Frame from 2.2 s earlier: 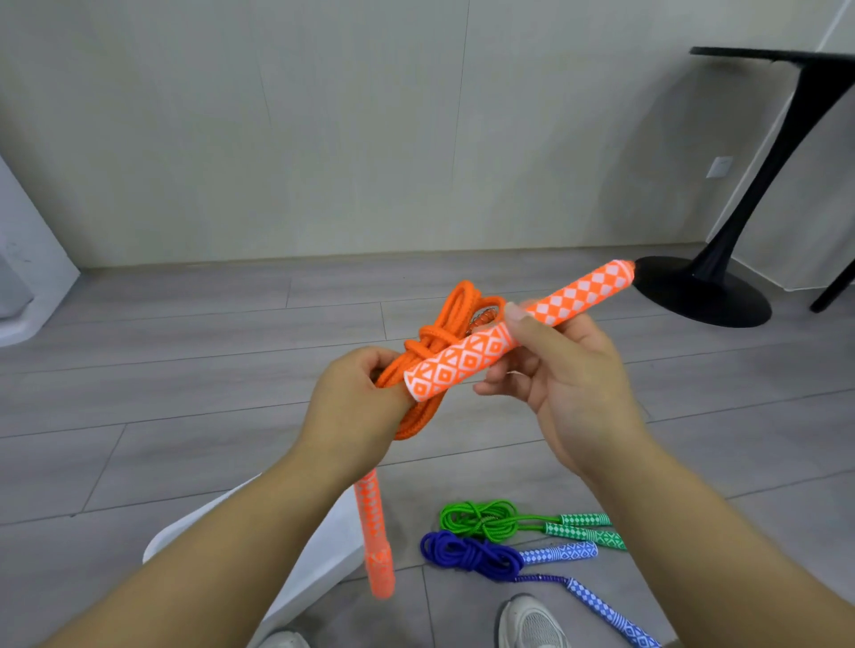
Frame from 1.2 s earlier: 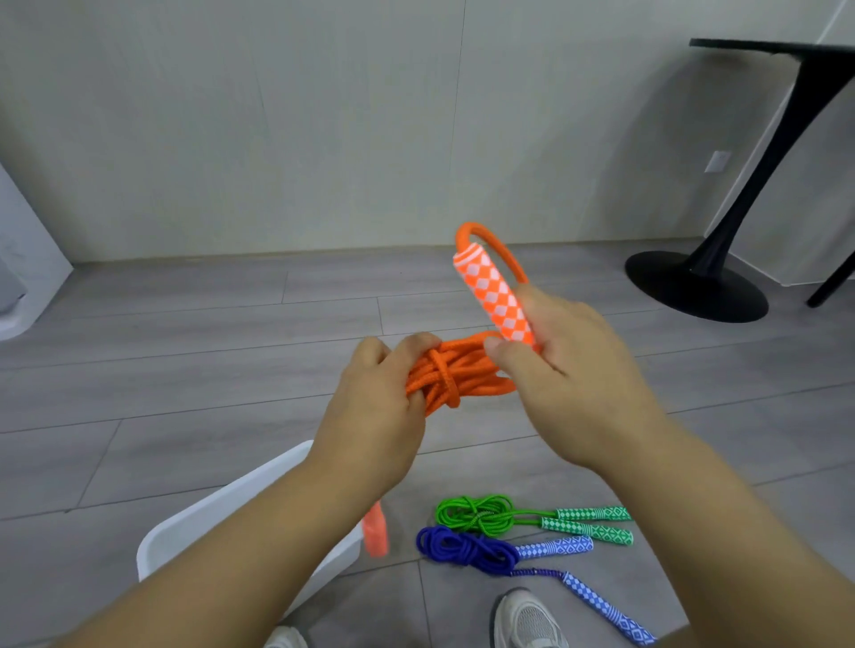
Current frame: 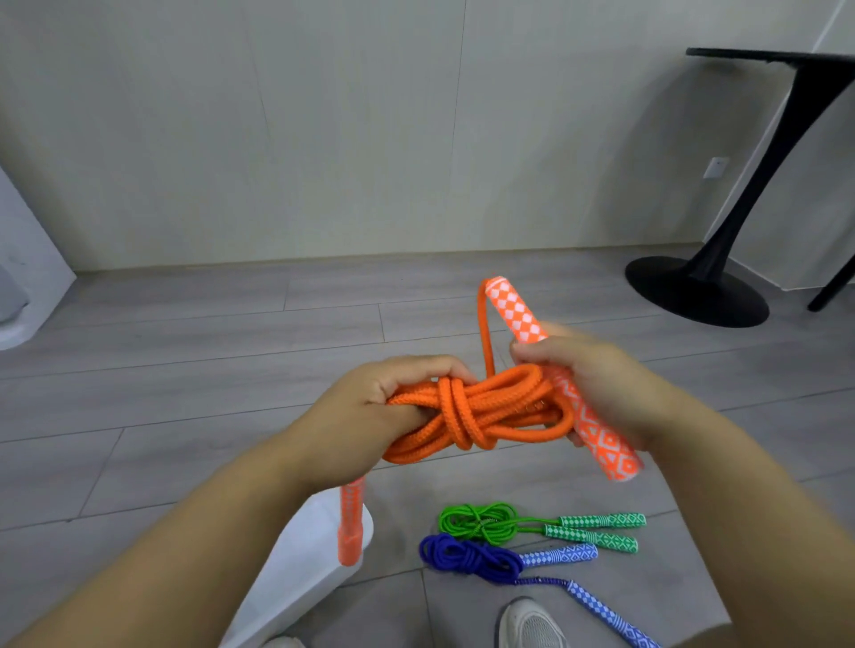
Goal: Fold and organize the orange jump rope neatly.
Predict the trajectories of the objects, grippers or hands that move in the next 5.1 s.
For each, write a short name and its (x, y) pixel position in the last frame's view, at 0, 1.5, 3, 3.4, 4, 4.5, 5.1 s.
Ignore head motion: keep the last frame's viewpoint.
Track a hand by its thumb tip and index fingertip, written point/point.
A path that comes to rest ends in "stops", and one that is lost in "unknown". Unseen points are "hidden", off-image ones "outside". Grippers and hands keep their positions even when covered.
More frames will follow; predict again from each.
orange jump rope: (470, 410) (408, 310) (402, 292) (376, 277) (378, 300) (377, 319) (396, 357)
left hand: (430, 412)/(482, 391) (413, 356)/(424, 321) unknown
right hand: (504, 349)/(519, 365) (480, 362)/(490, 360) (468, 367)/(516, 392) (485, 413)/(491, 450) (562, 356)/(527, 369) (564, 412)/(499, 346) (424, 463)/(425, 412)

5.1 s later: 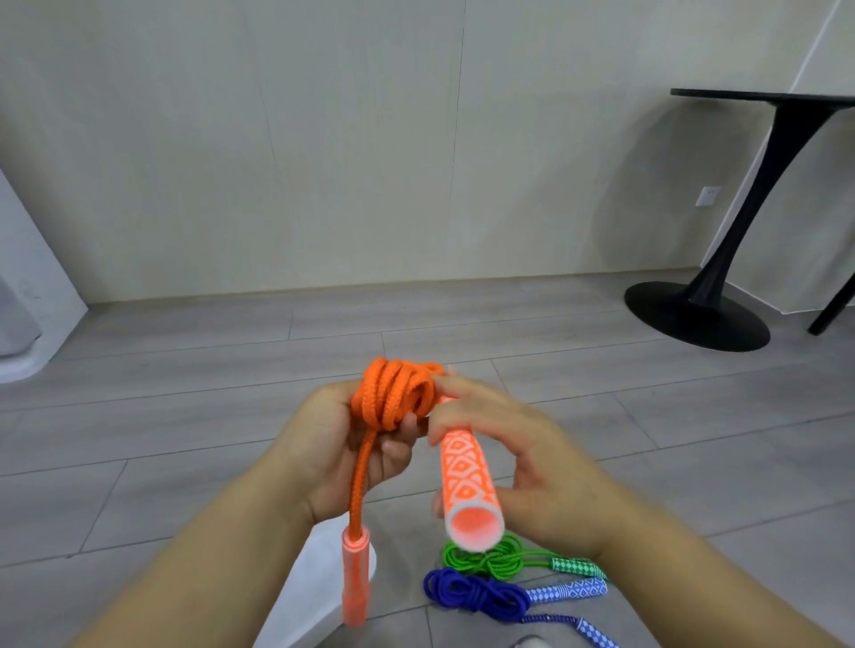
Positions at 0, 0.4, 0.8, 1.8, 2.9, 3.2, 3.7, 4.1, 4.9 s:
orange jump rope: (398, 391) (407, 355) (410, 360) (403, 407) (397, 433) (399, 437) (403, 421) (411, 404) (427, 382)
left hand: (397, 393)/(444, 386) (405, 359)/(412, 355) (427, 359)/(426, 351) (391, 353)/(384, 373) (383, 378)/(392, 387) (384, 392)/(396, 395) (391, 396)/(407, 394) (425, 411)/(429, 392) (444, 390)/(443, 367)
right hand: (425, 494)/(426, 444) (427, 445)/(419, 358) (442, 418)/(415, 353) (527, 375)/(461, 415) (419, 429)/(402, 362) (416, 431)/(396, 356) (433, 426)/(421, 355) (445, 428)/(436, 354) (445, 413)/(454, 359)

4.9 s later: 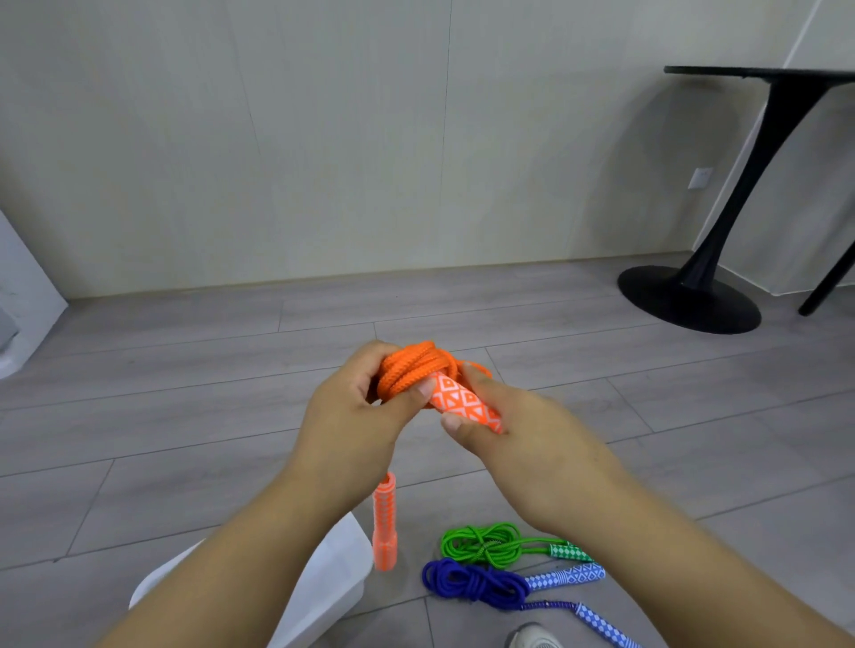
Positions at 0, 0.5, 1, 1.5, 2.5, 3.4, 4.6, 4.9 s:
orange jump rope: (421, 374) (426, 377) (435, 370) (437, 392) (464, 425) (519, 361) (396, 382) (388, 389)
left hand: (439, 382)/(438, 358) (445, 397)/(439, 374) (407, 365)/(441, 353) (421, 398)/(431, 368) (462, 452)/(421, 397) (435, 469)/(438, 434) (410, 385)/(358, 309) (403, 382)/(352, 330)
right hand: (441, 407)/(449, 349) (438, 402)/(463, 366) (457, 394)/(502, 396) (451, 420)/(493, 406) (450, 476)/(419, 360) (512, 388)/(507, 353) (494, 444)/(459, 405) (488, 463)/(464, 410)

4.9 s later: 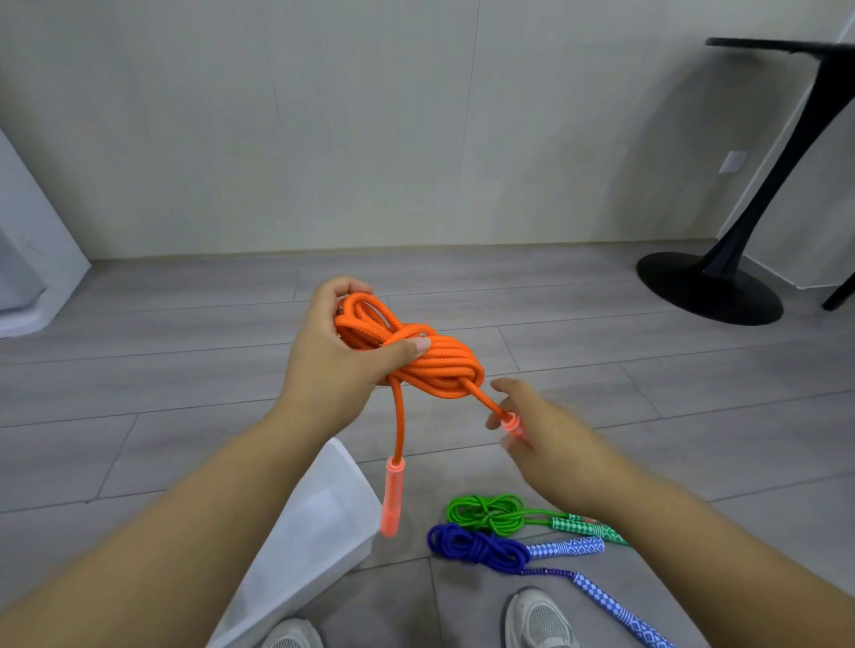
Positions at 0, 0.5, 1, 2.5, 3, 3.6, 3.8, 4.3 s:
orange jump rope: (410, 353) (458, 327) (442, 351) (617, 418) (534, 467) (485, 474) (481, 476) (484, 485)
left hand: (426, 345)/(379, 291) (470, 329)/(411, 277) (434, 334)/(399, 304) (602, 427)/(593, 391) (515, 481)/(513, 452) (474, 508)/(463, 477) (469, 529)/(463, 476) (476, 538)/(467, 464)
right hand: (503, 430)/(481, 379) (442, 394)/(536, 323) (523, 374)/(519, 352) (660, 446)/(636, 410) (569, 484)/(558, 450) (503, 529)/(498, 470) (502, 528)/(495, 461) (501, 525)/(498, 477)

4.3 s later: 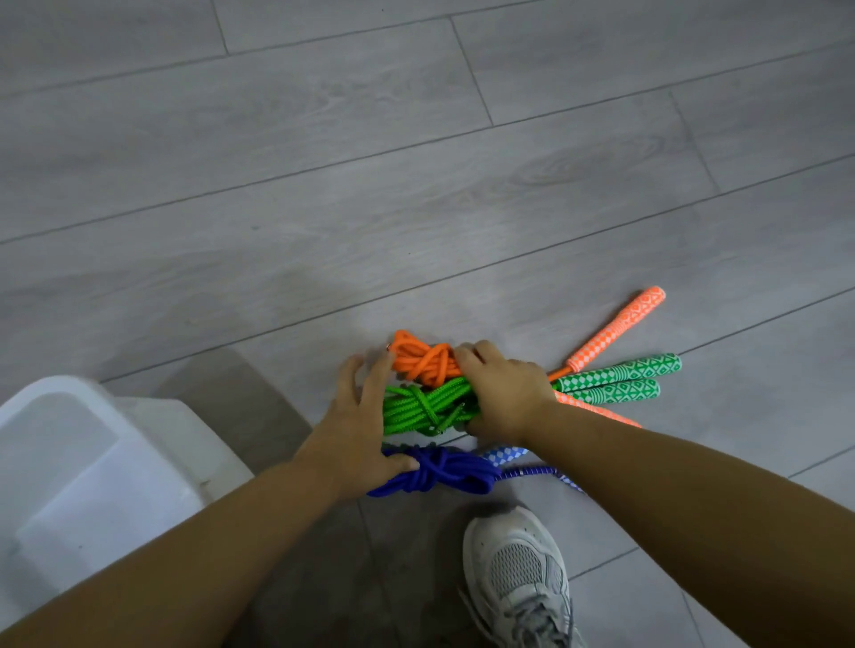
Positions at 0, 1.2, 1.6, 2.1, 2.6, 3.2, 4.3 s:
orange jump rope: (430, 362) (405, 361) (293, 355) outside hidden hidden hidden
left hand: (418, 464)/(397, 349) (372, 352)/(375, 331) (250, 343)/(279, 333) unknown
right hand: (458, 425)/(453, 345) (495, 396)/(506, 381) (485, 331)/(510, 327) (350, 316)/(363, 303) unknown

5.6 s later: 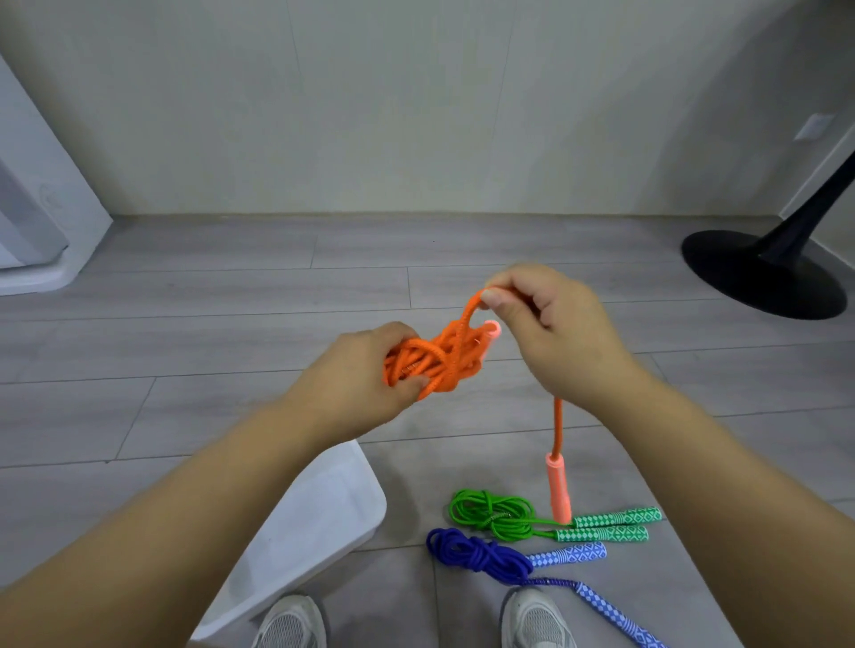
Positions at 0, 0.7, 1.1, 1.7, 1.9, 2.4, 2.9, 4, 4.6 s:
orange jump rope: (438, 358) (429, 319) (383, 306) (435, 384) (448, 397) (455, 401) (440, 395) (362, 340) (363, 342)
left hand: (425, 378)/(424, 352) (428, 342)/(425, 300) (381, 316)/(384, 284) (427, 400)/(444, 371) (433, 415)/(458, 384) (458, 443)/(443, 393) (440, 433)/(454, 350) (356, 312)/(375, 320) (354, 314)/(387, 317)
right hand: (486, 290)/(478, 306) (456, 358)/(447, 380) (441, 402)/(416, 396) (442, 364)/(440, 370) (447, 365)/(449, 360) (464, 362)/(479, 360) (487, 390)/(490, 394) (464, 349)/(461, 336) (477, 333)/(491, 320)

